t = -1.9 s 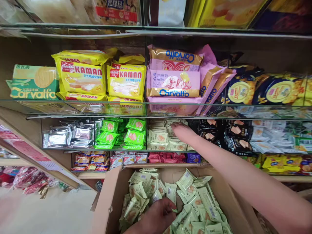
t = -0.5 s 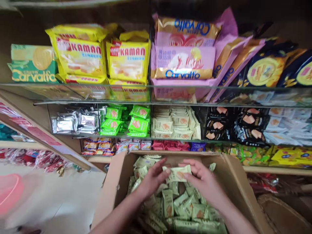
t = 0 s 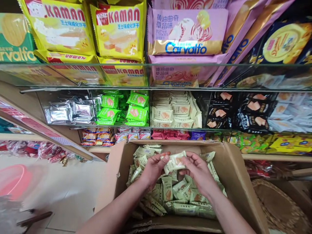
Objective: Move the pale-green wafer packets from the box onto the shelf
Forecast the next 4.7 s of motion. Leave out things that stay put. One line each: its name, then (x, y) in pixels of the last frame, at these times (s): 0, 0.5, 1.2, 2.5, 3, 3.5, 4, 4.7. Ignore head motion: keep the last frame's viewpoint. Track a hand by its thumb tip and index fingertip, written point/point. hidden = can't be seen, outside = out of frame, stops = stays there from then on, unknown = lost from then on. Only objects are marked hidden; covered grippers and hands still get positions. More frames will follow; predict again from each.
pale-green wafer packet: (175, 162) (176, 166) (178, 178) (178, 111) hidden hidden hidden hidden
pale-green wafer packet: hidden hidden hidden hidden hidden hidden (180, 155) (172, 160)
left hand: (171, 158)/(171, 155) (175, 176)/(169, 155) (173, 186)/(176, 160) (168, 187)/(175, 175) (175, 193)/(177, 197) (172, 182)/(174, 179) (182, 165)/(179, 149) (170, 156)/(168, 160)
right hand: (184, 157)/(182, 156) (185, 161)/(185, 162) (187, 176)/(182, 172) (181, 110)/(180, 110) (177, 188)/(172, 188) (182, 195)/(177, 193) (184, 154)/(183, 150) (174, 167)/(172, 162)

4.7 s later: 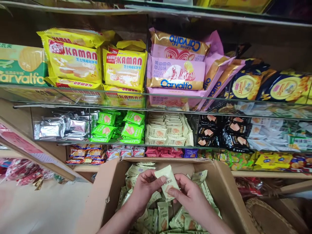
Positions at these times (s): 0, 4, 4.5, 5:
pale-green wafer packet: hidden hidden (168, 177) (171, 186)
right hand: (169, 189)/(167, 184) (165, 196)/(157, 178) (169, 177)/(171, 179) (181, 187)/(178, 186)

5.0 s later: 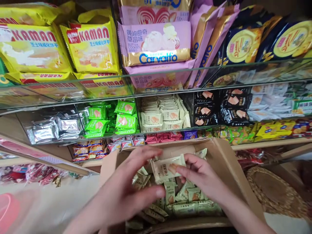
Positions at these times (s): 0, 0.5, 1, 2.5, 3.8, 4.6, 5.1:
pale-green wafer packet: (168, 168) (176, 122) (172, 125) (175, 126) (175, 126) (175, 126) hidden
pale-green wafer packet: hidden hidden hidden (167, 176) (173, 156) (170, 166) (179, 122)
right hand: (177, 168)/(176, 167) (184, 126)/(180, 124) (178, 122)/(178, 125) (168, 170)/(168, 169) (178, 161)/(178, 159) (173, 167)/(171, 153) (186, 126)/(183, 118)

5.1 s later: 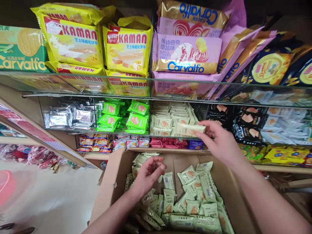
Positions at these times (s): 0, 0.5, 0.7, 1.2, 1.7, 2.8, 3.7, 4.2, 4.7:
pale-green wafer packet: (190, 130) (183, 123) (181, 123) (181, 123) (180, 123) (180, 123) (177, 123) (183, 123) (183, 123)
left hand: (165, 166)/(164, 161) (168, 171)/(166, 166) (168, 172)/(167, 167) (171, 178)/(170, 177) (171, 182)/(172, 181) (168, 221)/(170, 211) (169, 220)/(171, 210) unknown
right hand: (197, 135)/(195, 127) (190, 121)/(187, 118) (191, 121)/(188, 122) (193, 120)/(189, 123) (189, 120)/(186, 124) (188, 121)/(186, 123) (181, 125)/(177, 125) unknown

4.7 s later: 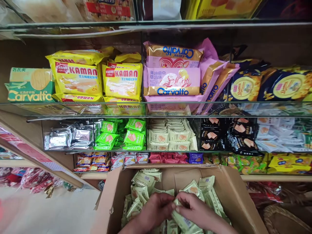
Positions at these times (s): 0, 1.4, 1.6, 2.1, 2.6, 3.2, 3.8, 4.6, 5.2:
pale-green wafer packet: (180, 216) (172, 196) (171, 194) (170, 193) (172, 204) (181, 136) (179, 138) stops
left hand: (178, 208)/(178, 211) (169, 190)/(168, 181) (172, 196)/(165, 176) (167, 187)/(160, 174) (177, 213)/(174, 190) (161, 185)/(157, 172) (167, 196)/(168, 187) (172, 220)/(178, 217) (168, 231)/(171, 225)
right hand: (178, 209)/(181, 212) (181, 204)/(174, 195) (180, 198)/(176, 189) (178, 197)/(183, 203) (177, 201)/(175, 201) (191, 138)/(188, 131) (190, 135)/(190, 140) (180, 135)/(175, 138) (180, 199)/(175, 192)

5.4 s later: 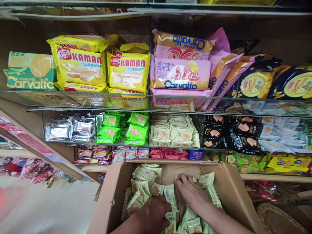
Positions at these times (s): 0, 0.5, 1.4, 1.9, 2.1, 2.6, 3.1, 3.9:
pale-green wafer packet: hidden (173, 187) (171, 195) (175, 181) (178, 141) (165, 137) (176, 138) (182, 142)
left hand: (167, 225)/(170, 217) (177, 202)/(174, 182) (173, 189)/(173, 187) (156, 172)/(163, 179) (160, 175)/(162, 177) (168, 185)/(165, 187) (169, 188)/(168, 188) (179, 135)/(176, 135)
right hand: (187, 188)/(178, 185) (176, 182)/(172, 181) (173, 186)/(172, 183) (179, 184)/(176, 181) (183, 146)/(181, 137) (165, 134)/(163, 133) (172, 135)/(171, 130) (185, 144)/(184, 147)

